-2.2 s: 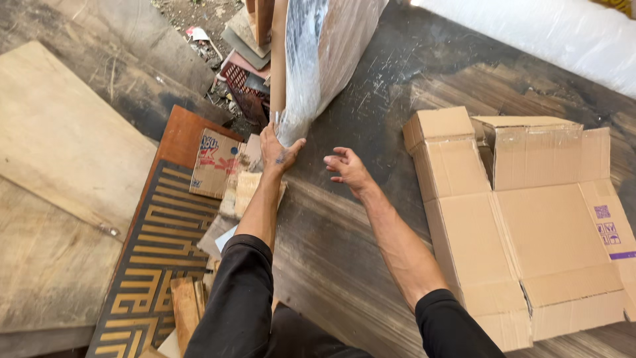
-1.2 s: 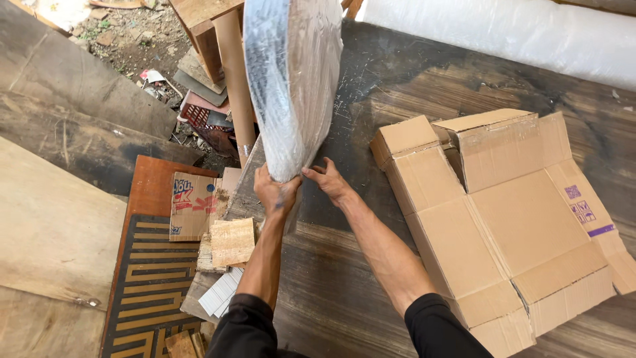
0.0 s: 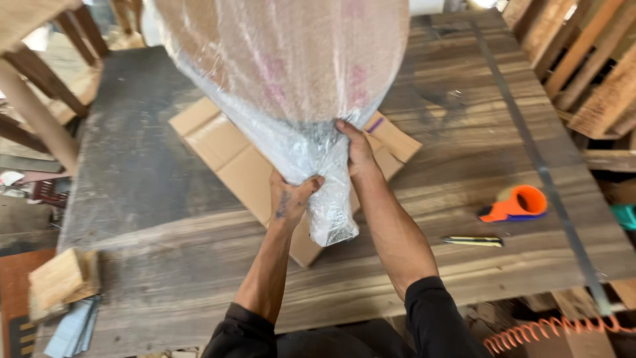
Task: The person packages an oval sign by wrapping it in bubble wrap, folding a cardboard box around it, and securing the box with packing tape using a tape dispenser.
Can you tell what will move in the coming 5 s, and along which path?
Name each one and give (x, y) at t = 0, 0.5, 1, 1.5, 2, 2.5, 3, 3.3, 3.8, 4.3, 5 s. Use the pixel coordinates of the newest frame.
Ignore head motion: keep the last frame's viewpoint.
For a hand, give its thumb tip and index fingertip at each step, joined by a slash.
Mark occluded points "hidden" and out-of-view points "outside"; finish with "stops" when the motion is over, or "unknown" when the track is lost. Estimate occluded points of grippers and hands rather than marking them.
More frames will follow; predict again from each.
bubble-wrapped oval sign: (295, 65) (510, 93) (508, 114) (461, 127) (416, 137) (426, 137) (362, 148) (312, 166) (320, 184) (329, 185) (287, 174)
flattened brown cardboard box: (258, 164) (258, 164) (283, 145) (267, 156) (243, 175) (231, 177) (215, 174) (211, 167) (240, 176) (236, 182) (221, 178)
left hand: (329, 176)/(307, 158) (416, 201)/(397, 170) (331, 200)/(332, 168) (308, 224)/(312, 189) (313, 236)/(280, 210) (294, 201)/(286, 194) (254, 193)/(247, 171) (256, 201)/(247, 175) (297, 232)/(295, 215) (305, 230)/(292, 221) (225, 244)/(216, 246)
right hand: (334, 122)/(326, 120) (493, 150)/(494, 145) (493, 175)/(501, 166) (462, 188)/(475, 171) (432, 197)/(437, 184) (440, 201)/(445, 186) (395, 203)/(395, 187) (350, 210)/(346, 196) (325, 195)/(321, 195) (324, 172)/(332, 157) (268, 245)/(264, 201)

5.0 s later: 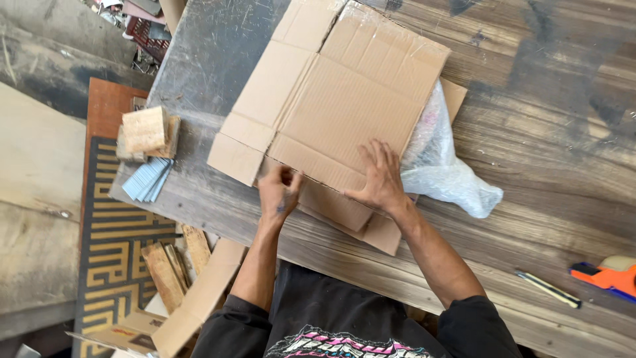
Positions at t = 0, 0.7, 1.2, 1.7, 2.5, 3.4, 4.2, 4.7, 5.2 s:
flattened brown cardboard box: (333, 107) (333, 104) (341, 104) (360, 101) (355, 100) stops
left hand: (303, 173)/(292, 170) (267, 168)/(220, 133) (273, 174)/(240, 148) (292, 172)/(284, 165) (281, 173)/(257, 139) (295, 169)/(328, 153) (295, 200)/(325, 165) (289, 199)/(316, 169) (294, 174)/(307, 166)
right hand: (343, 193)/(359, 148) (340, 199)/(348, 165) (357, 196)/(383, 164) (402, 189)/(444, 171) (363, 179)/(375, 149) (363, 181)/(377, 149) (364, 182)/(378, 150) (328, 189)/(346, 151) (327, 175)/(327, 174)

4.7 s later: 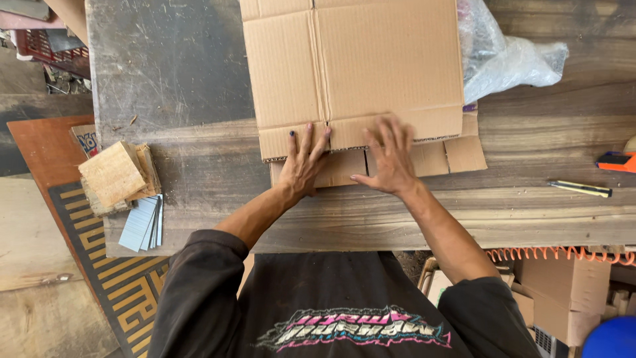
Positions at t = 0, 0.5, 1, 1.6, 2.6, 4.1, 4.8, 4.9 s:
left hand: (309, 195)/(327, 154) (308, 169)/(320, 157) (318, 161)/(327, 141) (327, 159)/(319, 132) (297, 146)/(263, 151) (464, 179)/(464, 148) (601, 210)/(609, 179) (605, 207)/(615, 172)
right hand: (352, 174)/(361, 128) (346, 159)/(344, 157) (341, 158)/(336, 135) (329, 161)/(323, 135) (330, 158)/(322, 138) (469, 166)/(486, 152) outside/(629, 182) outside/(629, 181)

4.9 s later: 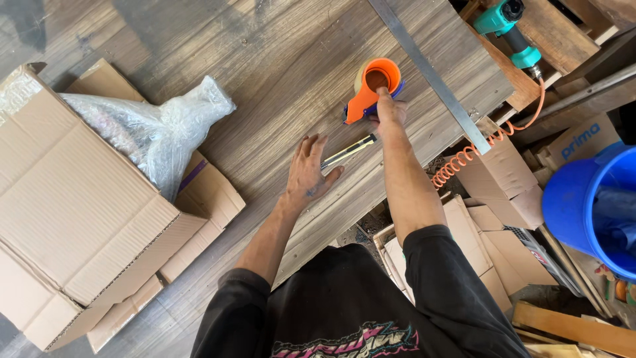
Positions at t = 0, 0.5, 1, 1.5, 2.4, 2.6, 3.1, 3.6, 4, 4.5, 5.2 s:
flattened brown cardboard box: (70, 217) (70, 217) (70, 217) (70, 217) (70, 217) (70, 217) (70, 217) (70, 217) (48, 235) (22, 253) (22, 253)
orange and blue tape dispenser: (375, 88) (383, 112) (317, 107) (161, 197) outside outside outside outside outside outside outside
left hand: (342, 170)/(326, 136) (362, 153)/(371, 125) (309, 153)/(293, 141) (172, 243)/(175, 241) (124, 336)/(127, 340) (120, 334)/(123, 337) (128, 330)/(129, 332) (118, 302)/(117, 304) (112, 301)/(113, 302) (128, 331)/(133, 333) (130, 317)/(120, 336)
right hand: (376, 90)/(391, 104) (395, 117)/(392, 121) (348, 88)/(325, 89) (117, 181)/(128, 188) outside outside outside outside outside outside outside

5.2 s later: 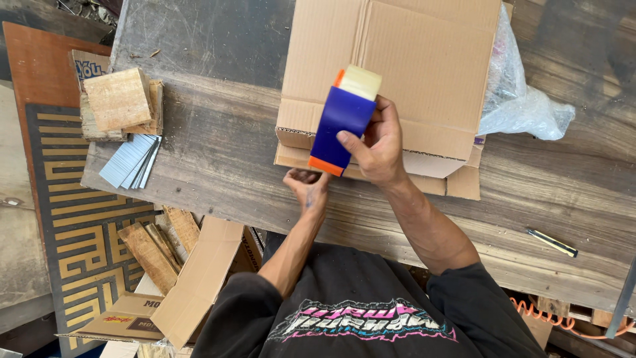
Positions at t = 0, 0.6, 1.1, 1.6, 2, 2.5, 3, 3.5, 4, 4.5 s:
orange and blue tape dispenser: (345, 119) (430, 64) (434, 74) stops
left hand: (330, 171)/(293, 170) (339, 155)/(338, 144) (337, 170)/(335, 167) (316, 167)/(306, 168) (299, 143)/(264, 122) (290, 140)/(273, 137) (322, 138)/(269, 137) (325, 139)/(274, 136) (332, 132)/(311, 142) (327, 133)/(307, 141)
right hand: (341, 134)/(364, 100) (445, 48)/(485, 39) (439, 68)/(476, 56) (362, 172)/(391, 137) (373, 153)/(389, 134) (374, 152)/(386, 140) (368, 147)/(356, 130) (358, 148)/(357, 143) (364, 138)/(362, 138) (347, 153)/(347, 148)

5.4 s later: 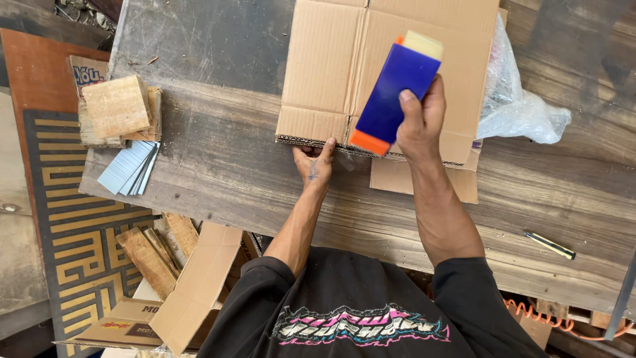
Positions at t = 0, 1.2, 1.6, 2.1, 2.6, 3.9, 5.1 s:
bubble-wrapped oval sign: (507, 101) (507, 101) (507, 101) (507, 101) (507, 101) (507, 101) (539, 74)
flattened brown cardboard box: (389, 68) (398, 82) (398, 78) (397, 74) (398, 69) (412, 76) (418, 87)
orange and blue tape dispenser: (397, 93) (305, 104) (305, 91) (303, 67) (302, 63) (331, 61) (334, 82)
left hand: (332, 137)/(312, 146) (335, 145)/(293, 170) (332, 140)/(285, 140) (330, 140)/(293, 133) (317, 129)/(265, 118) (354, 161)/(305, 158) (356, 132)/(314, 114)
right hand: (405, 92)/(410, 86) (300, 109)/(313, 86) (300, 93)/(312, 74) (301, 54)/(311, 45) (299, 49)/(314, 51) (326, 54)/(332, 55) (331, 88)/(348, 77)

